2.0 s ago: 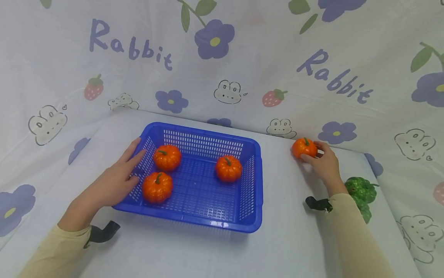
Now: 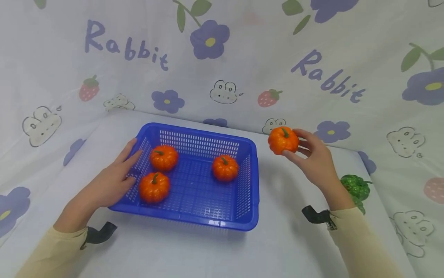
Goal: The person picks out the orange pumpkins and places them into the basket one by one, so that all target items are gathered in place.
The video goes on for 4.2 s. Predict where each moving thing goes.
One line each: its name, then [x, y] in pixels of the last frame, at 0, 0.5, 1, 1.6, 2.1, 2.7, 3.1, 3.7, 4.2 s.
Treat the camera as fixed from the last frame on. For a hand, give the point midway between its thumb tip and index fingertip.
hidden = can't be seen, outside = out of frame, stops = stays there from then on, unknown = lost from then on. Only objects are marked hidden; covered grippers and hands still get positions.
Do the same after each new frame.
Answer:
orange pumpkin: [283, 141] [280, 143] [272, 149] [263, 154] [254, 160] [245, 167] [238, 173] [228, 181] [221, 191]
right hand: [285, 140] [283, 142] [275, 147] [268, 152] [260, 158] [252, 165] [244, 170] [236, 177] [229, 187]

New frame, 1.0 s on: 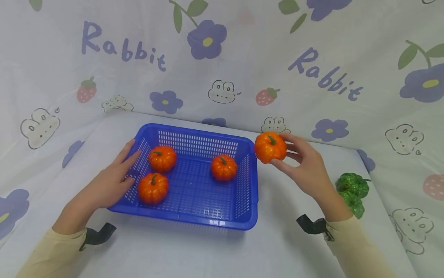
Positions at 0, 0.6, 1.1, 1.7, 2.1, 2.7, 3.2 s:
orange pumpkin: [271, 148] [262, 153] [253, 160] [244, 167] [236, 173] [227, 180] [220, 191]
right hand: [274, 147] [266, 151] [259, 157] [250, 165] [242, 169] [234, 177] [228, 187]

